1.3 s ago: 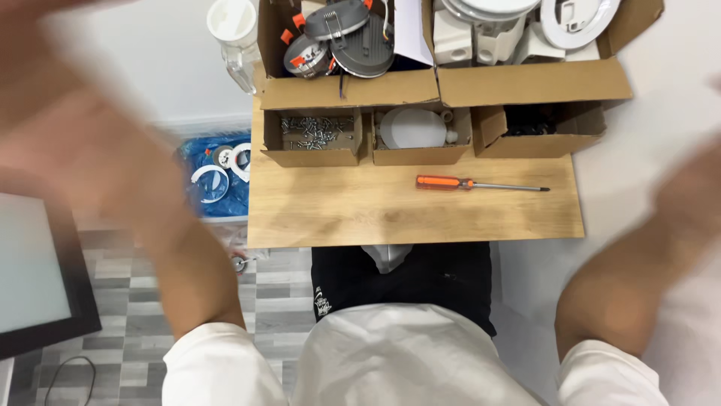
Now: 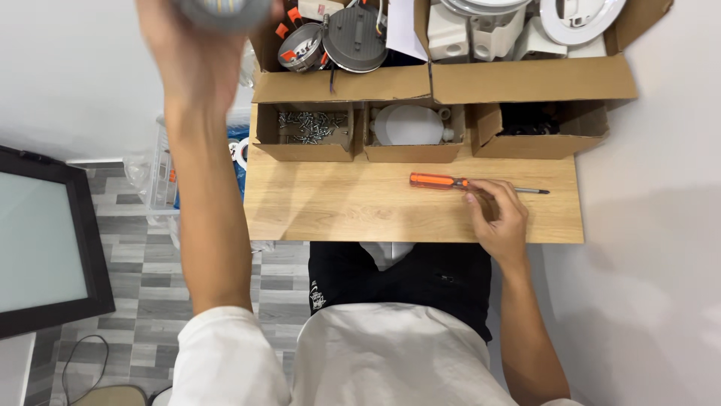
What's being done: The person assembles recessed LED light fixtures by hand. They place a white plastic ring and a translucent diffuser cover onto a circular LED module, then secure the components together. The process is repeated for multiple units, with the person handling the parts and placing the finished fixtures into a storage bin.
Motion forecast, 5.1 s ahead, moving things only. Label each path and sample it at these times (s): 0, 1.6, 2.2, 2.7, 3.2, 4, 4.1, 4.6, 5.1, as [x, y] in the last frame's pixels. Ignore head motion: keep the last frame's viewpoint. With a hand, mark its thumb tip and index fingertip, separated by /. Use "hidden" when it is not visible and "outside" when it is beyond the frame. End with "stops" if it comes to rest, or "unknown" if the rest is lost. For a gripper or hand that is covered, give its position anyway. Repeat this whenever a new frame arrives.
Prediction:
grey round LED module with short cable: [223, 9] [307, 215] stops
white plastic ring: [487, 5] hidden hidden [533, 71] [409, 187] [424, 224] [423, 222] [415, 216] [411, 216]
translucent diffuser disc: [408, 125] [408, 125] [408, 125] [408, 125] [408, 125] [408, 125] [391, 122] [396, 123] [398, 119]
left hand: outside [286, 202]/[292, 198] [304, 211]/[290, 187] [395, 231]/[385, 214] [414, 240]/[417, 226] [391, 253]/[416, 257] [390, 251]/[414, 254] [378, 250]/[408, 248] [372, 250]/[406, 248]

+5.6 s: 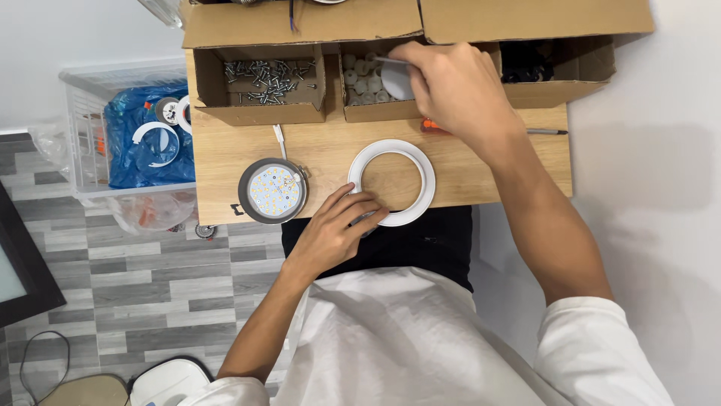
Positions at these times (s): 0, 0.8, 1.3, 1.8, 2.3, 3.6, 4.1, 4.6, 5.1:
grey round LED module with short cable: [272, 191] [272, 191] [272, 191] [272, 191] [272, 191] [274, 191] [290, 194] [376, 230] [407, 192]
white plastic ring: [391, 183] [398, 175] [401, 174] [400, 171] [401, 171] [386, 175] [385, 167] stops
translucent diffuser disc: [394, 61] [436, 116] [404, 164] [400, 169] [400, 168] [382, 174] [379, 164] stops
left hand: [356, 225]/[389, 217] [397, 205]/[373, 170] [419, 212]/[392, 153] [406, 217]/[388, 158] [404, 218]/[386, 161] [301, 221]/[256, 189] [307, 228]/[272, 214] [381, 269]/[350, 210] [391, 214]/[376, 171]
right hand: [425, 72]/[399, 61] [464, 121]/[476, 88] [422, 171]/[427, 142] [442, 165]/[441, 148] [445, 164]/[443, 148] [438, 169]/[436, 158] [414, 184]/[416, 171] [403, 247]/[422, 225] [441, 196]/[456, 185]

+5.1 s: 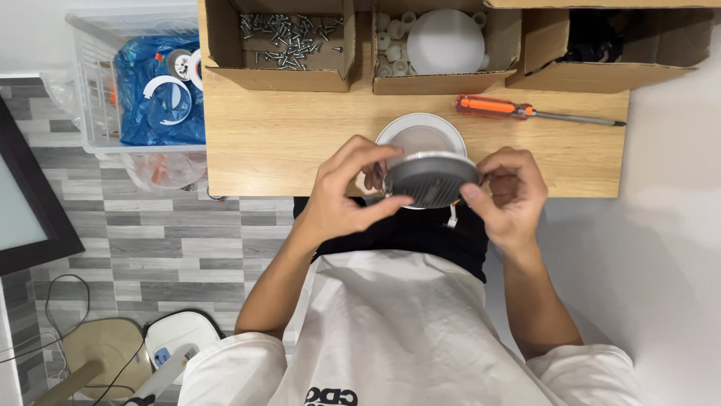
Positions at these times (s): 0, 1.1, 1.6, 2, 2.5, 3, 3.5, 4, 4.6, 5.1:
grey round LED module with short cable: [431, 179] [423, 159] [422, 159] [421, 160] [421, 160] [420, 160] [425, 165] [426, 164] [433, 179] [434, 210]
white plastic ring: [420, 144] [421, 158] [420, 157] [420, 157] [420, 157] [421, 159] [425, 159] [425, 160] [444, 174] [450, 210]
left hand: [414, 205]/[403, 156] [401, 180]/[406, 147] [399, 181]/[405, 149] [398, 182]/[404, 150] [399, 182]/[404, 152] [402, 182]/[402, 156] [439, 208]/[452, 138] [445, 202]/[456, 135] [455, 220]/[465, 159] [454, 254]/[460, 181]
right hand: [469, 186]/[486, 175] [436, 171]/[448, 142] [434, 173]/[446, 143] [434, 174]/[447, 143] [432, 175]/[446, 144] [431, 176]/[444, 145] [431, 176]/[446, 151] [434, 174]/[452, 152] [475, 241]/[491, 152] [493, 186]/[453, 145]

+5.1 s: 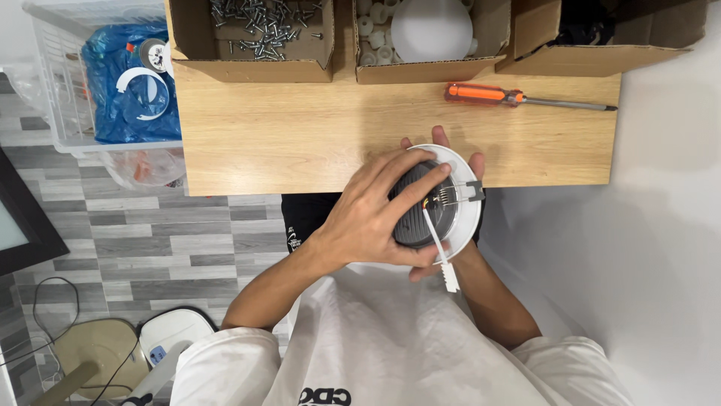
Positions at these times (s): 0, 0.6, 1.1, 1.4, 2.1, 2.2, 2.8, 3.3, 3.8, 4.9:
grey round LED module with short cable: [426, 203] [424, 197] [440, 205] [439, 201] [443, 200] [438, 200] [461, 183] [409, 167] [398, 163] hidden
white plastic ring: [442, 204] [437, 200] [463, 206] [460, 200] [464, 199] [458, 201] [475, 185] [425, 171] [398, 168] [312, 209]
translucent diffuser disc: hidden hidden hidden hidden hidden hidden hidden hidden [398, 171] [309, 211]
left hand: [447, 249]/[452, 174] [447, 249]/[449, 170] [458, 256]/[458, 173] [460, 247]/[454, 165] [459, 237]/[458, 168] [457, 236]/[454, 167] [487, 256]/[463, 169] [414, 224]/[408, 156] [343, 177]/[374, 151] [261, 190]/[281, 171]
right hand: [485, 175]/[444, 134] [483, 164]/[433, 142] [494, 185]/[457, 148] [488, 212]/[466, 136] [450, 269]/[475, 140] [446, 266]/[467, 141] [524, 224]/[482, 120] [463, 165]/[464, 131] [443, 183]/[453, 148] [409, 215]/[407, 173]

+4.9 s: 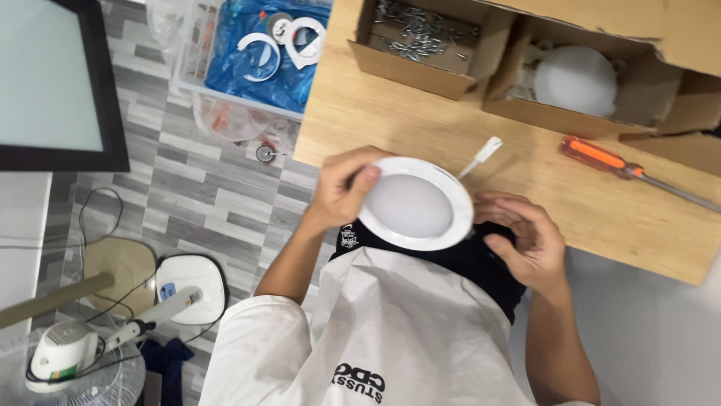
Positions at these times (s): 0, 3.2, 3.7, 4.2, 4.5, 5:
white plastic ring: [412, 204] hidden hidden hidden hidden [311, 88]
grey round LED module with white driver box: hidden hidden hidden hidden [213, 155] [483, 259]
right hand: [490, 242]/[504, 202] [502, 216]/[501, 203] [501, 217]/[501, 204] [501, 216]/[501, 208] [497, 227]/[496, 216] [530, 263]/[509, 188]

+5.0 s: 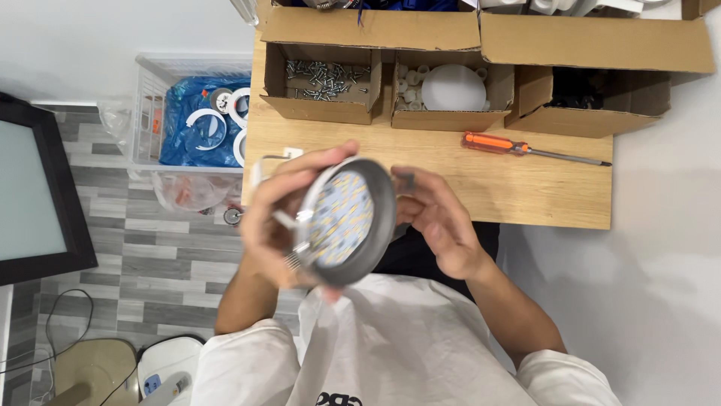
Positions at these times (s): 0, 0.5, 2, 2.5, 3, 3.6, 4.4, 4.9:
grey round LED module with white driver box: [345, 221] [391, 178] [371, 176] stops
white plastic ring: hidden hidden hidden hidden hidden [477, 177] [465, 196] [461, 193]
left hand: [333, 309]/[311, 181] [389, 235]/[369, 151] [440, 289]/[441, 280] [452, 314]/[453, 311] [452, 298]/[453, 292] [469, 249]/[474, 236] [458, 241]/[467, 237] [449, 233]/[461, 234]
right hand: [430, 234]/[405, 181] [432, 181]/[437, 147] [472, 100]/[475, 89] unknown

